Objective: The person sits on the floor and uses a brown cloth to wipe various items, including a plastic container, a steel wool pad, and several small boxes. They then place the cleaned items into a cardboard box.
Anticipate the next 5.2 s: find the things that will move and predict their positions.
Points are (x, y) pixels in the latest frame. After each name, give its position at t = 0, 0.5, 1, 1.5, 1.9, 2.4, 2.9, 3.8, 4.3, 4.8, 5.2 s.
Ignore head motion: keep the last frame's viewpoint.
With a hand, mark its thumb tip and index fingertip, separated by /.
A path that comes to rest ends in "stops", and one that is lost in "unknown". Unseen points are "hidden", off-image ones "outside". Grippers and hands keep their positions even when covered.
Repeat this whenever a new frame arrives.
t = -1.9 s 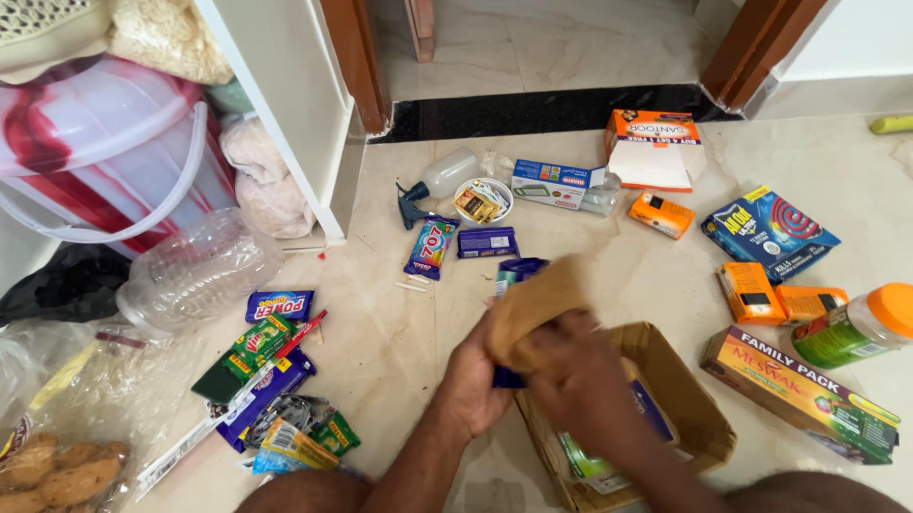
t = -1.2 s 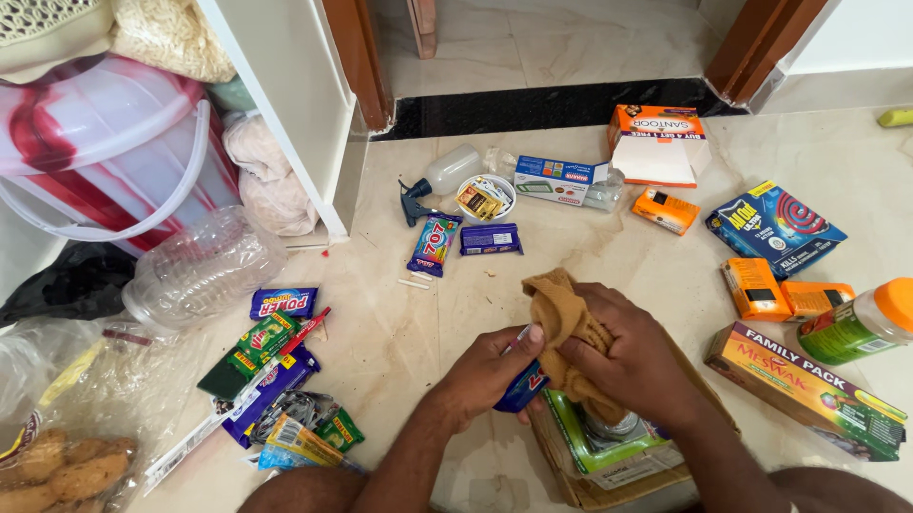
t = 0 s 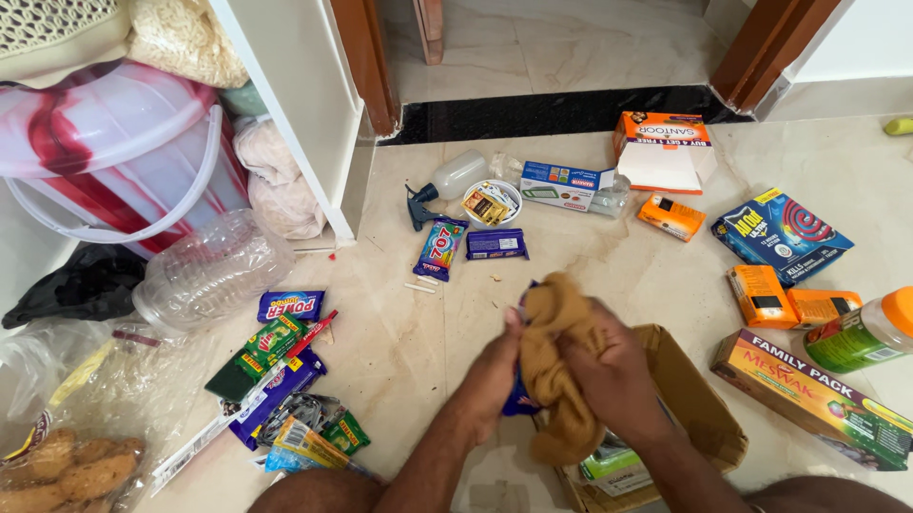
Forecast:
brown cloth: (556, 363) (595, 315) (538, 306) (576, 323) (510, 332) (611, 295) (571, 311) (603, 345) (615, 318) (597, 340) (586, 351)
707 soap bar packet: (519, 373) (532, 356) (520, 373) (485, 311) (481, 296) (488, 303) (525, 321) (536, 312) (538, 297) (542, 325) (522, 309)
left hand: (509, 312)/(548, 325) (510, 308)/(560, 333) (500, 303)/(543, 315) (440, 285)/(494, 273) (454, 287)/(499, 285) (447, 279)/(498, 274) (474, 282)/(535, 291) (523, 300)/(512, 279) (519, 298)/(498, 263) (542, 328)/(529, 275) (509, 295)/(491, 268)
right hand: (557, 339)/(547, 315) (595, 337)/(586, 304) (558, 355)/(550, 319) (587, 352)/(562, 336) (513, 386)/(510, 359) (598, 317)/(603, 291) (578, 327)/(577, 303) (583, 304)/(589, 297) (604, 280)/(622, 272) (562, 356)/(551, 300) (545, 348)/(554, 330)

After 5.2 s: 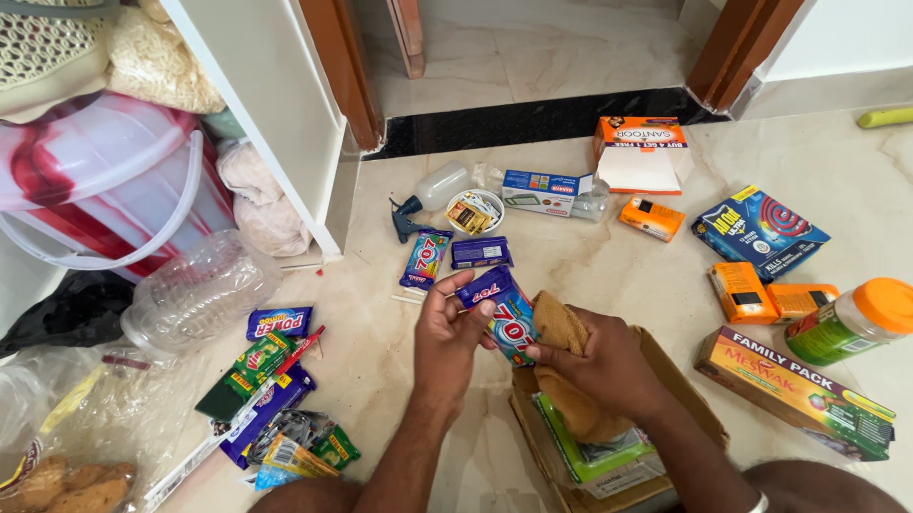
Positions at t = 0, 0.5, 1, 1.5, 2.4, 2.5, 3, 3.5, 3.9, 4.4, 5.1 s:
brown cloth: (566, 356) (516, 347) (532, 314) (682, 372) (646, 373) stops
707 soap bar packet: (505, 316) (495, 306) (507, 347) (504, 351) (511, 332) (507, 331) (574, 295) (546, 344) (554, 342) (597, 308) (517, 375)
steel wool pad in green pack: (596, 439) (596, 439) (596, 439) (596, 439) (596, 439) (596, 439) (596, 439) (596, 439) (596, 439) (553, 370) (383, 354)
left hand: (491, 303)/(473, 277) (472, 302)/(509, 306) (484, 299)/(521, 333) (492, 300)/(524, 316) (523, 317)/(486, 318) (518, 313)/(482, 316) (545, 402)/(520, 352) (508, 369)/(505, 343) (525, 386)/(517, 353) (538, 397)/(534, 333) (473, 368)/(483, 331)
right hand: (528, 355)/(538, 336) (507, 366)/(539, 328) (539, 347)/(562, 298) (654, 343)/(675, 320) (607, 339)/(625, 300) (566, 359)/(567, 311) (595, 315)/(597, 304) (571, 348)/(564, 327) (577, 343)/(577, 327) (619, 311)/(622, 296) (539, 363)/(540, 346)

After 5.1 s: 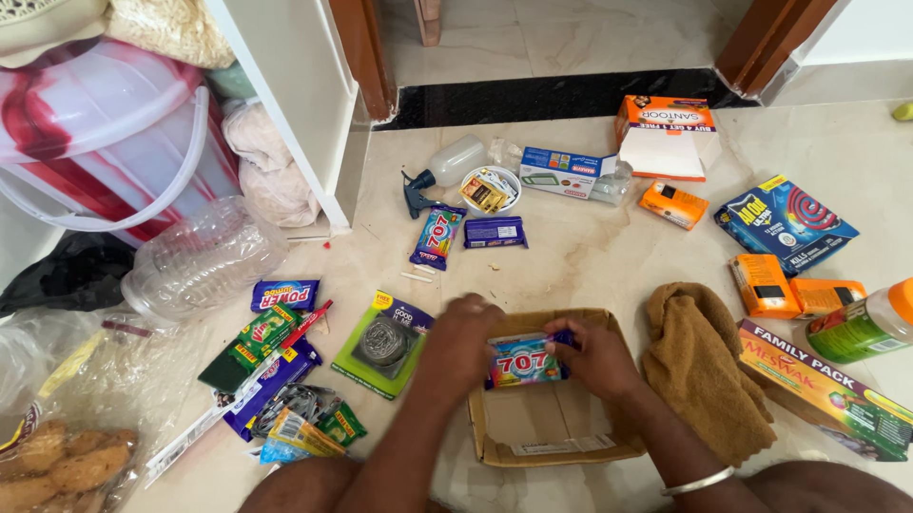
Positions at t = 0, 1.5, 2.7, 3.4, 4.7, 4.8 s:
brown cloth: (702, 370) (702, 370) (682, 355) (685, 313) (798, 342) (769, 341)
707 soap bar packet: (525, 362) (520, 345) (538, 347) stops
707 soap bar packet: (437, 237) (437, 237) (440, 238) (455, 233) (546, 313) (546, 311)
left hand: (483, 354)/(495, 317) (494, 351)/(492, 340) (441, 274)/(411, 252) (457, 262)/(423, 240) (539, 315)/(512, 262) (537, 307)/(512, 273)
right hand: (549, 351)/(550, 334) (530, 364)/(531, 355) (654, 344)/(685, 296) (690, 305)/(716, 292) (575, 340)/(597, 303) (581, 322)/(597, 306)

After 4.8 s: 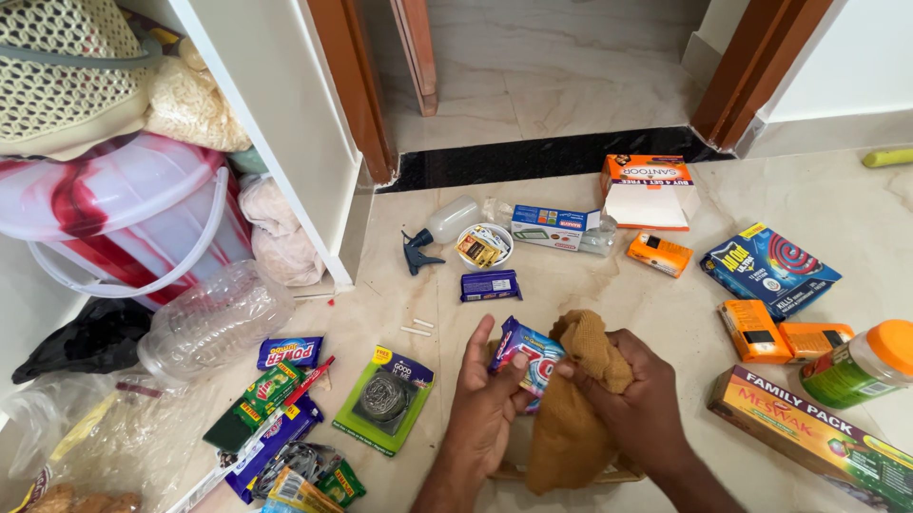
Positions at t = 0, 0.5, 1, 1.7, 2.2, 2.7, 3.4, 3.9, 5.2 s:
brown cloth: (573, 399) (597, 424) (529, 376) (571, 379) (628, 370) (570, 393) (549, 385) (519, 391) (508, 413)
707 soap bar packet: (528, 362) (487, 360) (495, 376) (532, 386) (502, 359) (532, 368) (508, 349) (490, 336) (479, 345)
left hand: (522, 358)/(500, 325) (485, 347)/(494, 348) (485, 345)/(515, 341) (541, 365)/(546, 359) (486, 340)/(498, 333) (524, 361)/(529, 342) (501, 348)/(550, 352) (460, 332)/(521, 333) (451, 334)/(501, 333)
right hand: (562, 371)/(579, 355) (568, 389)/(572, 351) (566, 413)/(537, 379) (573, 381)/(565, 338) (605, 348)/(612, 312) (556, 365)/(554, 338) (545, 406)/(530, 355) (556, 450)/(508, 414) (512, 437)/(505, 389)

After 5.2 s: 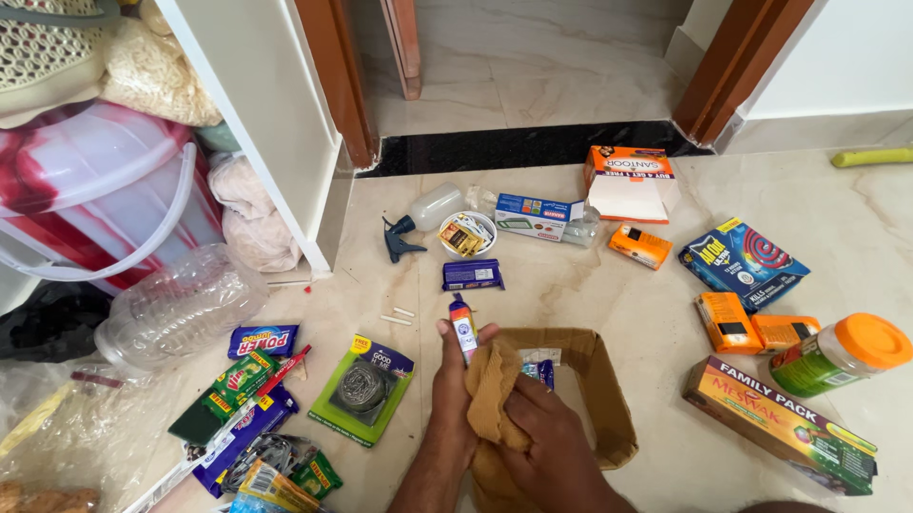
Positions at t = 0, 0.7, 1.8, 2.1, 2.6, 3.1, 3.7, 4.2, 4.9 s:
brown cloth: (494, 403) (560, 418) (591, 437) (583, 437) (587, 424) (671, 385) (553, 391) (607, 409) (609, 366)
707 soap bar packet: (464, 333) (489, 347) (525, 389) (520, 393) (521, 367) (520, 357) (488, 365) (411, 395) (426, 389)
left hand: (435, 322)/(485, 321) (443, 322)/(493, 320) (504, 381)/(500, 342) (502, 391)/(494, 367) (502, 347)/(497, 347) (486, 340)/(479, 342) (455, 327)/(447, 327) (393, 355)/(388, 349) (453, 281)/(458, 260)
right hand: (496, 427)/(490, 379) (560, 382)/(557, 340) (553, 396)/(555, 377) (547, 396)/(550, 369) (551, 363)/(562, 346) (667, 323)/(680, 299) (541, 397)/(543, 368) (564, 367)/(585, 354) (602, 378)/(600, 326)

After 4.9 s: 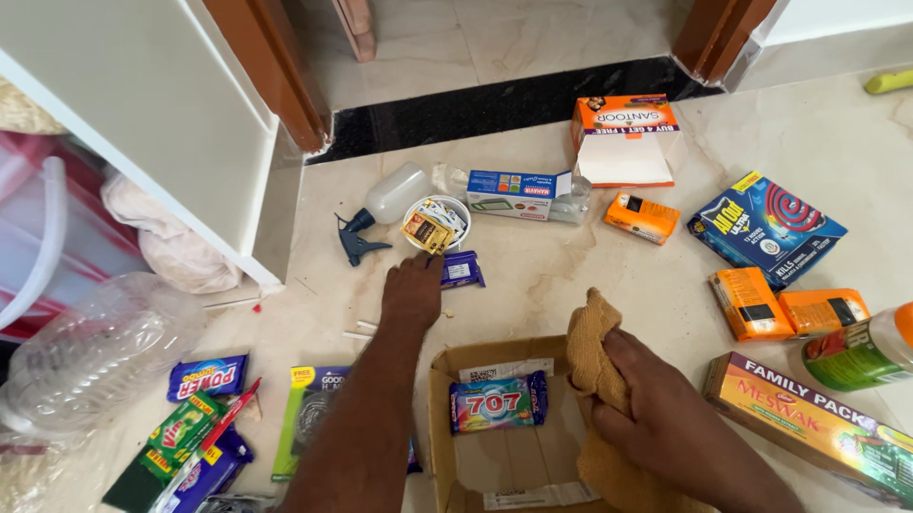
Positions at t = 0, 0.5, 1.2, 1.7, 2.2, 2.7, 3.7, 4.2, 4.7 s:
brown cloth: (602, 392) (602, 407) (501, 376) (516, 397) (656, 403) (527, 407) (532, 431) (565, 454) (564, 463)
purple Power soap packet: (454, 269) (465, 278) (464, 333) (463, 398) (505, 390) (479, 415) (478, 397) (490, 392) (503, 397)
left hand: (431, 285)/(436, 260) (454, 299)/(451, 292) (449, 356)/(482, 363) (456, 348)/(491, 354) (494, 367)/(504, 345) (510, 400)/(504, 356) (514, 397)/(511, 362) (483, 369)/(484, 347) (523, 434)/(491, 329)
right hand: (595, 408)/(591, 342) (584, 370)/(595, 323) (507, 445)/(486, 405) (530, 420)/(514, 392) (673, 348)/(672, 313) (538, 415)/(526, 388) (525, 428)/(518, 364) (539, 389)/(532, 369) (556, 356)/(560, 363)

